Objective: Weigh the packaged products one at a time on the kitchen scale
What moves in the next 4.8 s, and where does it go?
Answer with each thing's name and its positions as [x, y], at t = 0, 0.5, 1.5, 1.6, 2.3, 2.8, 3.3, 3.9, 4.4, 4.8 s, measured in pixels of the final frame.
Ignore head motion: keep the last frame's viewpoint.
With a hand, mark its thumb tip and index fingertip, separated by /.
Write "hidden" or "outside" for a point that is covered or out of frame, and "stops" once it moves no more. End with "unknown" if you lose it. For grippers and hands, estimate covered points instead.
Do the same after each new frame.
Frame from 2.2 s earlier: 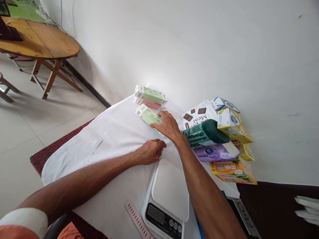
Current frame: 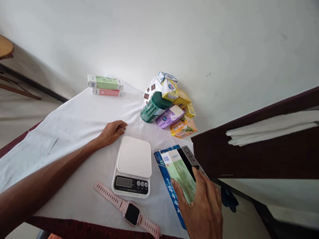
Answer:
light green toothpaste box: [106, 83] [106, 83] [130, 108] [140, 127] [135, 160] [205, 164] [202, 163] stops
pink toothpaste box: [108, 92] [108, 92] [108, 92] [108, 92] [108, 92] [108, 92] [108, 92] [108, 92] [113, 96] [118, 101]
right hand: [173, 180]/[191, 165] [112, 109]/[109, 98] [127, 115]/[132, 104] [137, 133]/[143, 119] [139, 172]/[143, 153] [201, 172]/[215, 160] [203, 171]/[218, 161] [108, 109]/[106, 101] unknown

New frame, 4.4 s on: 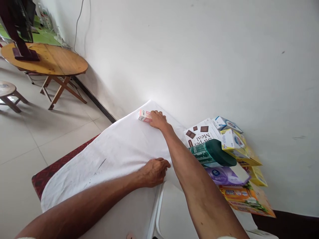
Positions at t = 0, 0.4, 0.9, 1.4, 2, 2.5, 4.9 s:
pink toothpaste box: [159, 126] [166, 135] [181, 219] [185, 228] outside outside [171, 144]
left hand: [161, 171]/[171, 171] [161, 171]/[170, 169] [165, 165]/[170, 163] [171, 168]/[171, 164] [171, 169]/[171, 164] [172, 169]/[171, 165] [162, 148]/[166, 136]

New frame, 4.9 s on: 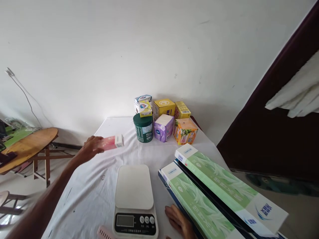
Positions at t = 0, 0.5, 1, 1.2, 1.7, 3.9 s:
light green toothpaste box: [199, 204] [199, 204] [199, 204] [199, 204] [175, 187] [108, 128]
pink toothpaste box: [110, 143] [112, 129] stops
left hand: [103, 150]/[104, 140] [110, 132]/[108, 127] [140, 147]/[138, 140] [185, 211]/[200, 181] [163, 197]/[165, 173] [127, 144]/[126, 140]

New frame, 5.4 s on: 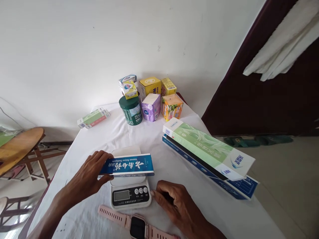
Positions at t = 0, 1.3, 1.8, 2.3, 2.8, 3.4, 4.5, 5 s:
light green toothpaste box: [207, 147] [207, 147] [207, 147] [207, 147] [207, 147] [137, 144] [121, 159] [97, 126]
blue toothpaste box: [125, 165] [85, 113] stops
left hand: [111, 174]/[115, 160] [87, 117]/[83, 112] [88, 116]/[86, 111] [89, 111]/[82, 105] [190, 150]/[203, 122] [135, 156]/[132, 139] [116, 169]/[117, 153] [97, 132]/[94, 125]

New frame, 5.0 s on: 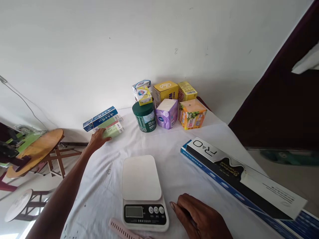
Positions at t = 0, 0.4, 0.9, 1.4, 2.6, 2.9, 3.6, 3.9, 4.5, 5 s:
black and white R&O toothpaste box: [237, 174] [237, 174] [237, 174] [192, 160] [130, 167] [107, 130] stops
blue toothpaste box: [239, 193] [239, 193] [239, 193] [239, 193] [239, 193] [239, 193] [239, 193] [239, 193] [195, 164] [133, 175]
left hand: [110, 138]/[107, 130] [111, 136]/[107, 127] [216, 177]/[232, 147] [180, 164]/[183, 152] [124, 172]/[128, 162] [105, 135]/[103, 128] [112, 132]/[109, 123] [203, 176]/[208, 152] [186, 169]/[192, 154] [127, 185]/[127, 169]

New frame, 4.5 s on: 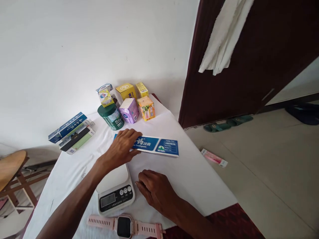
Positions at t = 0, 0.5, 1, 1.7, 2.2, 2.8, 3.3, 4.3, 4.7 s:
blue toothpaste box: [147, 145] [102, 169] [99, 169] [66, 135] [68, 133] [65, 134] stops
yellow and white soap box: [106, 98] [106, 98] [106, 98] [106, 98] [106, 98] [106, 98] [100, 99] [108, 170] [99, 153]
left hand: [141, 150]/[143, 138] [99, 180]/[98, 166] [103, 182]/[101, 160] [71, 136]/[67, 129] [72, 135]/[71, 128] [115, 99]/[95, 94] [103, 107]/[92, 95] [114, 183]/[101, 156] [101, 157]/[95, 146]

